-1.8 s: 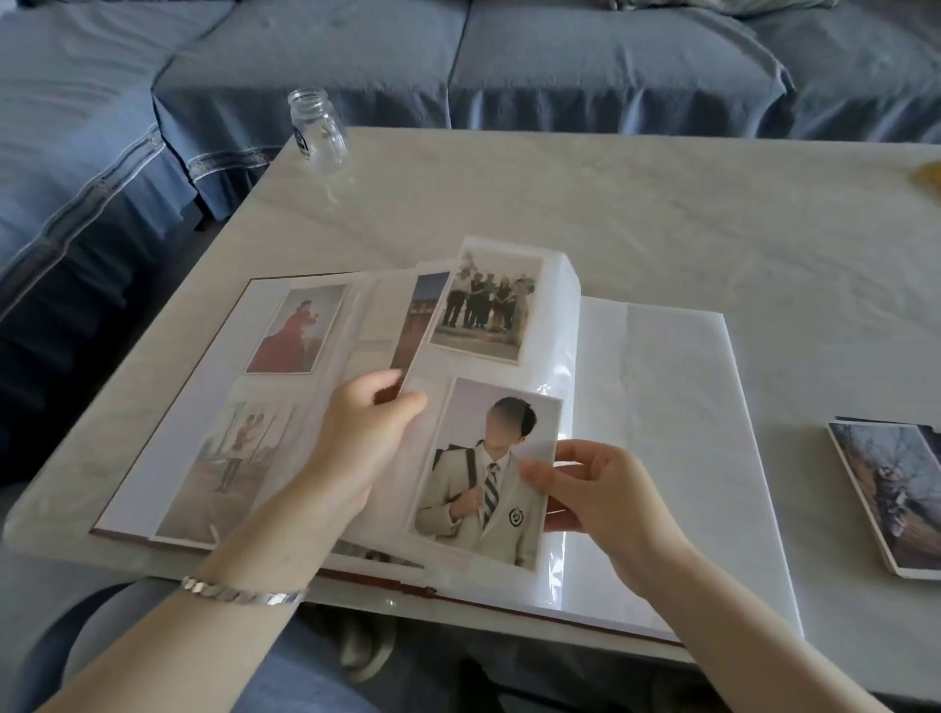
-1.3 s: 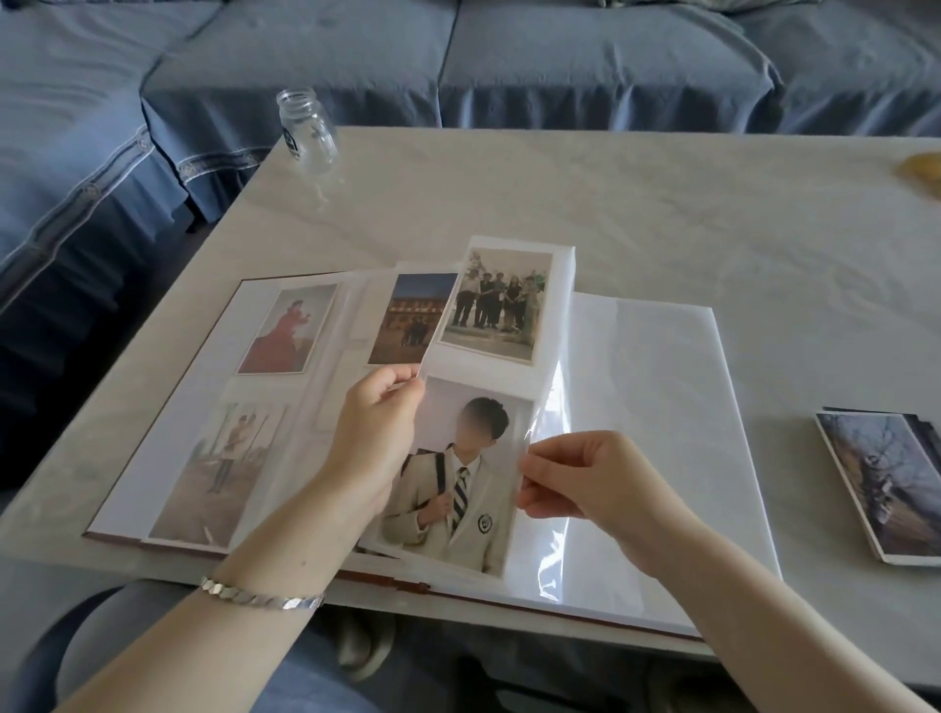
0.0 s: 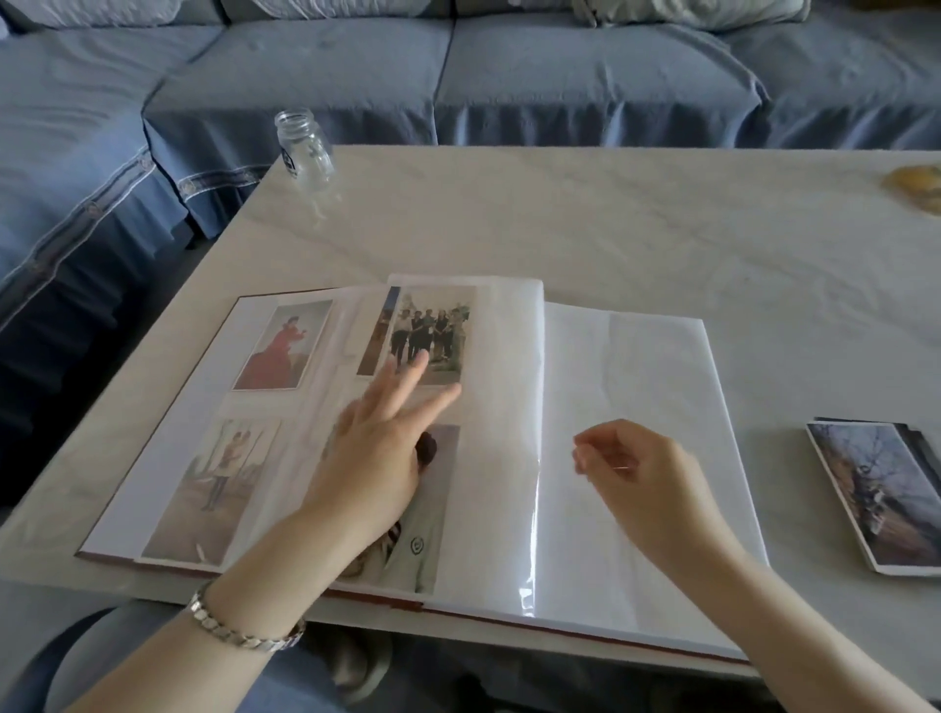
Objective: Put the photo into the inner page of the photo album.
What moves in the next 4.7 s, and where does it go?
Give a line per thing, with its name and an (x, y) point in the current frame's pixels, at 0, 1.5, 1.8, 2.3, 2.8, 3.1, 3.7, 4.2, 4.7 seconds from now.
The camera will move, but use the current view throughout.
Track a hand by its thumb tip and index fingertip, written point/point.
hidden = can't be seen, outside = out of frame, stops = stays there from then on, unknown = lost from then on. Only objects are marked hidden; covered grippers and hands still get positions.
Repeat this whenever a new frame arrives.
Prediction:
photo album with clear sleeves: (448, 448) (467, 429) stops
photo of bare tree branches: (879, 494) (611, 331) (584, 320) (615, 367) (628, 370) (642, 373) (685, 374) stops
left hand: (399, 432)/(461, 367) (559, 320)/(551, 308) (537, 314)/(523, 276) (572, 343)/(566, 328) (577, 343)/(576, 328) (592, 346)/(595, 318) (638, 368)/(644, 369) (624, 386)/(637, 378) (643, 372)/(638, 373)
right hand: (579, 450)/(571, 452) (693, 460)/(700, 419) (685, 471)/(688, 447) (683, 473)/(690, 452) (684, 469)/(689, 450) stops

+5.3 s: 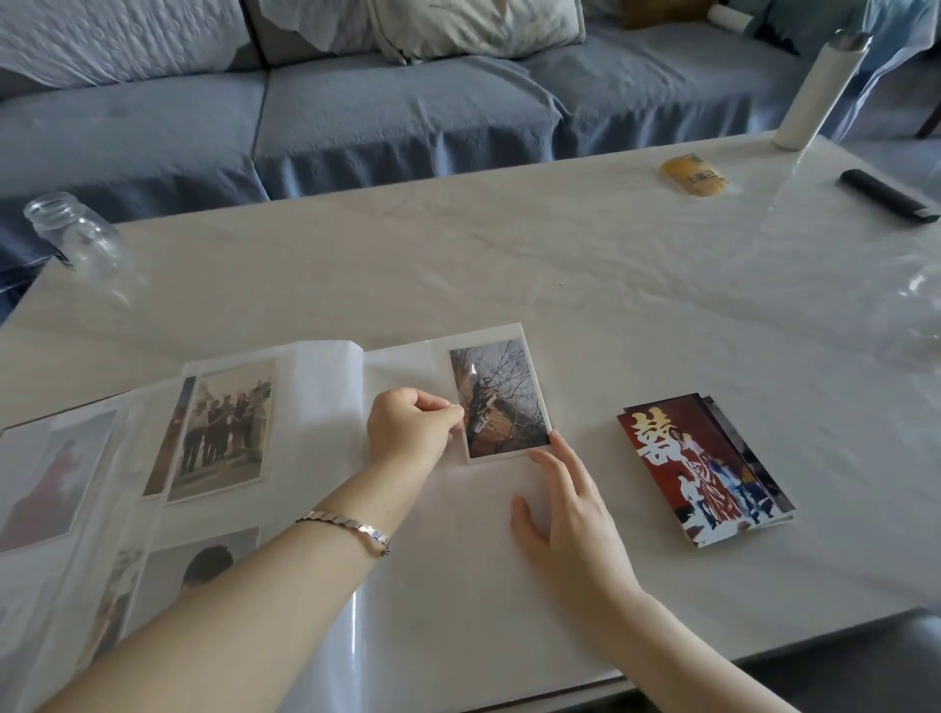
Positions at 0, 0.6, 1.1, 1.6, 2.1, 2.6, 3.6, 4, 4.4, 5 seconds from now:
red wedding photo: (701, 469) (682, 440) (480, 437) (394, 474) (391, 490) (441, 599) (504, 588) (518, 589) (528, 584) (527, 586)
left hand: (458, 412)/(452, 414) (446, 420)/(455, 402) (513, 440)/(541, 455) (375, 434)/(354, 400) (378, 449)/(361, 409) (429, 557)/(414, 498) (439, 521)/(451, 488) (459, 535)/(455, 501) (471, 533)/(460, 509) (467, 555)/(467, 547)
right hand: (517, 498)/(522, 460) (675, 470)/(676, 482) (513, 493)/(492, 460) (546, 512)/(560, 458) (547, 519)/(561, 467) (545, 520)/(562, 466) (574, 519)/(560, 471) (569, 521)/(558, 472) stops

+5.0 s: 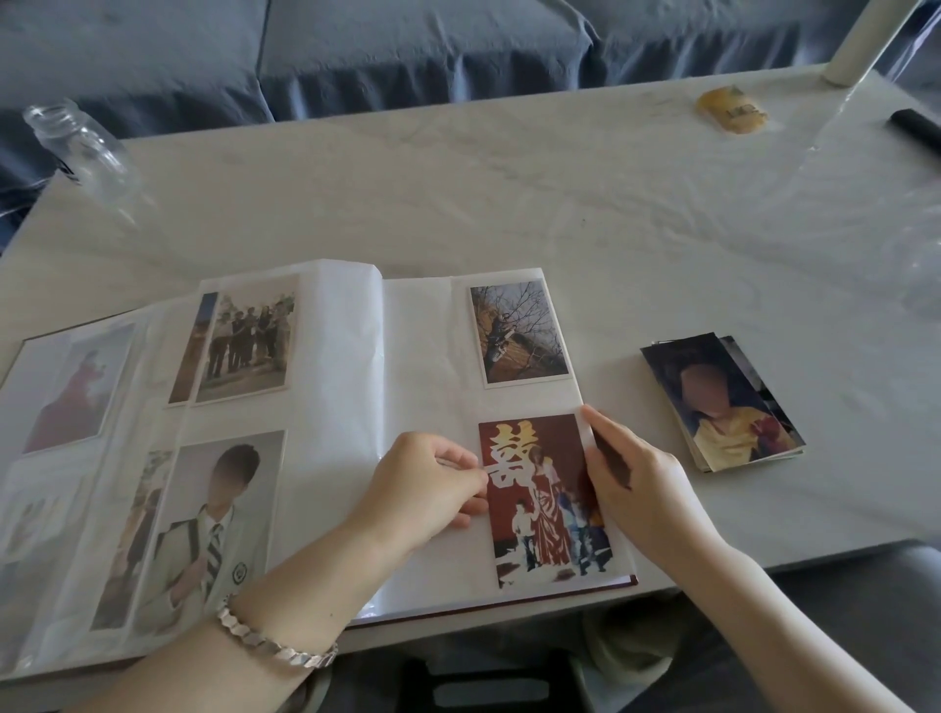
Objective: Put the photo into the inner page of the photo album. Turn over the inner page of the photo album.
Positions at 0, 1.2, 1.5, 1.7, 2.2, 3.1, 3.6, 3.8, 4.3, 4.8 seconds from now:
red wedding photo: (544, 500) (559, 495) (562, 490) (557, 483) hidden hidden hidden hidden hidden hidden
photo of child in yellow: (720, 401) (720, 401) (720, 401) (720, 401) (699, 364) (359, 355) (354, 387) (352, 380) (416, 281) (365, 311)
left hand: (485, 472)/(485, 465) (520, 466)/(503, 483) (503, 468)/(490, 478) (494, 437)/(462, 406) (437, 388)/(452, 356) (329, 304)/(389, 350) (325, 365)/(323, 360) (296, 336)/(293, 356) (311, 348)/(298, 312) (311, 334)/(281, 290)
right hand: (582, 444)/(574, 401) (587, 440)/(575, 399) (583, 423)/(581, 405) (562, 415)/(547, 397) (647, 398)/(675, 363) (380, 409)/(355, 396) (410, 364)/(410, 342) (410, 362)/(394, 370) (454, 305)/(448, 301) (406, 335)/(406, 332)

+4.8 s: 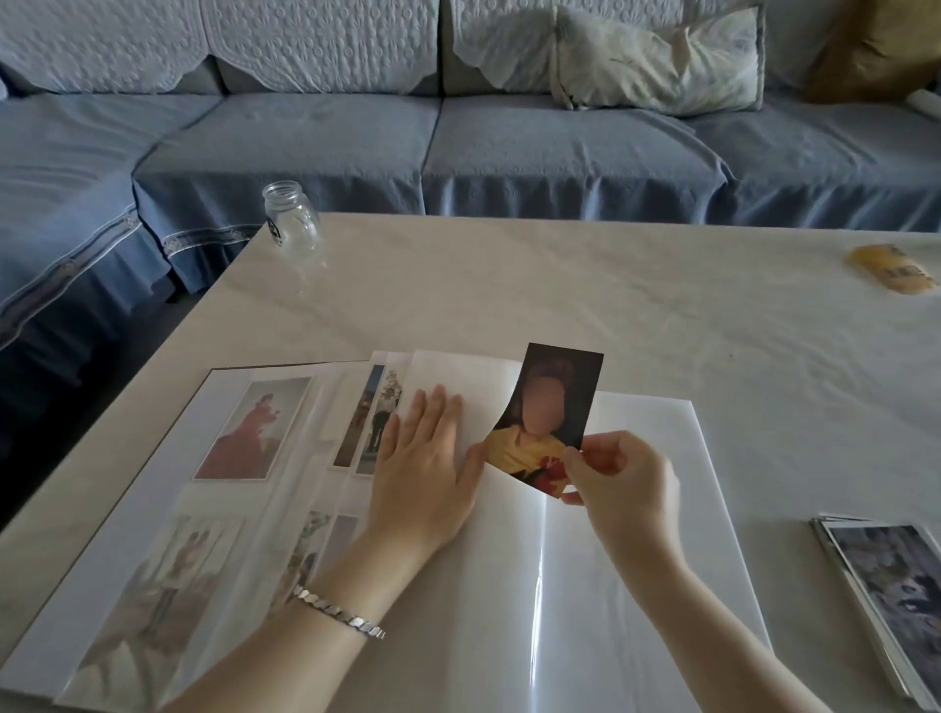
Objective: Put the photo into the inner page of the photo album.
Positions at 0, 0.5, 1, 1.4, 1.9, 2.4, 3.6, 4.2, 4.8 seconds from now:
photo of child in yellow: (541, 420) (575, 398) (526, 435) (507, 424) (519, 425) (504, 420) (489, 408) (493, 410) (515, 418)
left hand: (479, 428)/(454, 378) (459, 425)/(455, 379) (455, 425)/(454, 379) (456, 423)/(455, 381) (455, 423)/(450, 381) (458, 427)/(453, 386) (485, 493)/(437, 382) (495, 503)/(451, 382) (489, 472)/(469, 404)
right hand: (569, 449)/(574, 448) (595, 439)/(603, 441) (538, 468)/(549, 464) (530, 451)/(549, 414) (547, 449)/(566, 402) (531, 438)/(542, 394) (528, 438)/(533, 444) (529, 428)/(545, 428) (559, 440)/(569, 404)

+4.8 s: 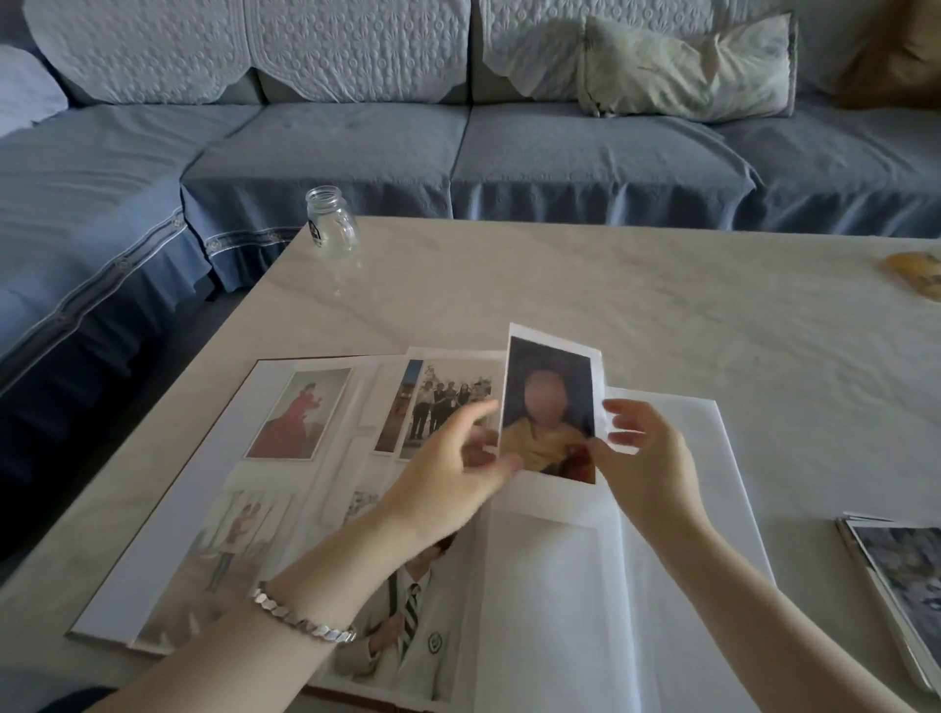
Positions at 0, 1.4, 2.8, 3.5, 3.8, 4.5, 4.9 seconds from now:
photo album with clear sleeves: (448, 507) (449, 510) (467, 504) stops
white-bordered group photo by rocks: (909, 592) (909, 592) (660, 463) (440, 406) (325, 372) (299, 379) (286, 363)
left hand: (520, 459)/(501, 396) (675, 558)/(686, 519) (648, 467)/(673, 489) (422, 417)/(413, 403) (295, 375)/(295, 372) (260, 376)/(257, 374) (246, 357)/(242, 355)
right hand: (587, 433)/(597, 399) (730, 525)/(743, 475) (672, 519)/(653, 503) (499, 384)/(489, 380) (409, 463)/(420, 405) stops

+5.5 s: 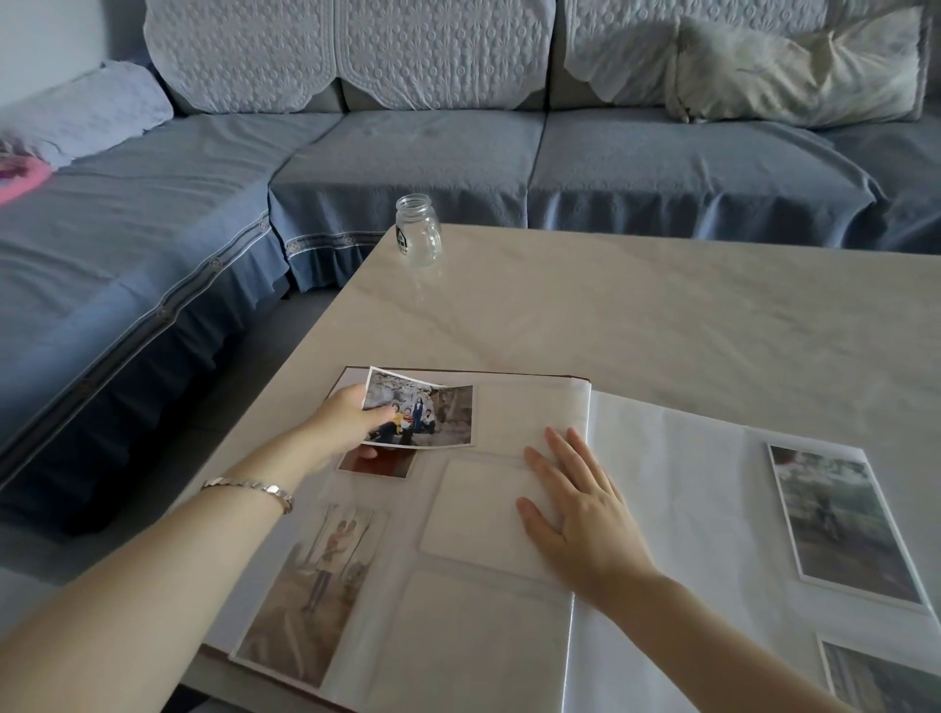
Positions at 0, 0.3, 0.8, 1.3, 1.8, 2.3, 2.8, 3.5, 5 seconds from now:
photo album with clear sleeves: (576, 544) (576, 544) (576, 544) (576, 544) (576, 544) (576, 544) (578, 556) (583, 557) (642, 568)
white-bordered group photo by rocks: (418, 410) (475, 411) (482, 406) (492, 402) (519, 407) (526, 407) (539, 415) (544, 408) (616, 445)
left hand: (392, 403)/(393, 387) (446, 390)/(445, 392) (458, 416)/(435, 381) (470, 398)/(433, 368) (461, 380)/(459, 380) (459, 373)/(459, 378) (463, 372)/(462, 379) (469, 356)/(463, 368) (819, 549)/(875, 577)
right hand: (526, 499)/(521, 433) (528, 500)/(521, 430) (542, 500)/(578, 436) (543, 506)/(575, 437) (541, 508)/(571, 436) (541, 512)/(570, 439) (544, 518)/(580, 440) (549, 521)/(578, 452) outside

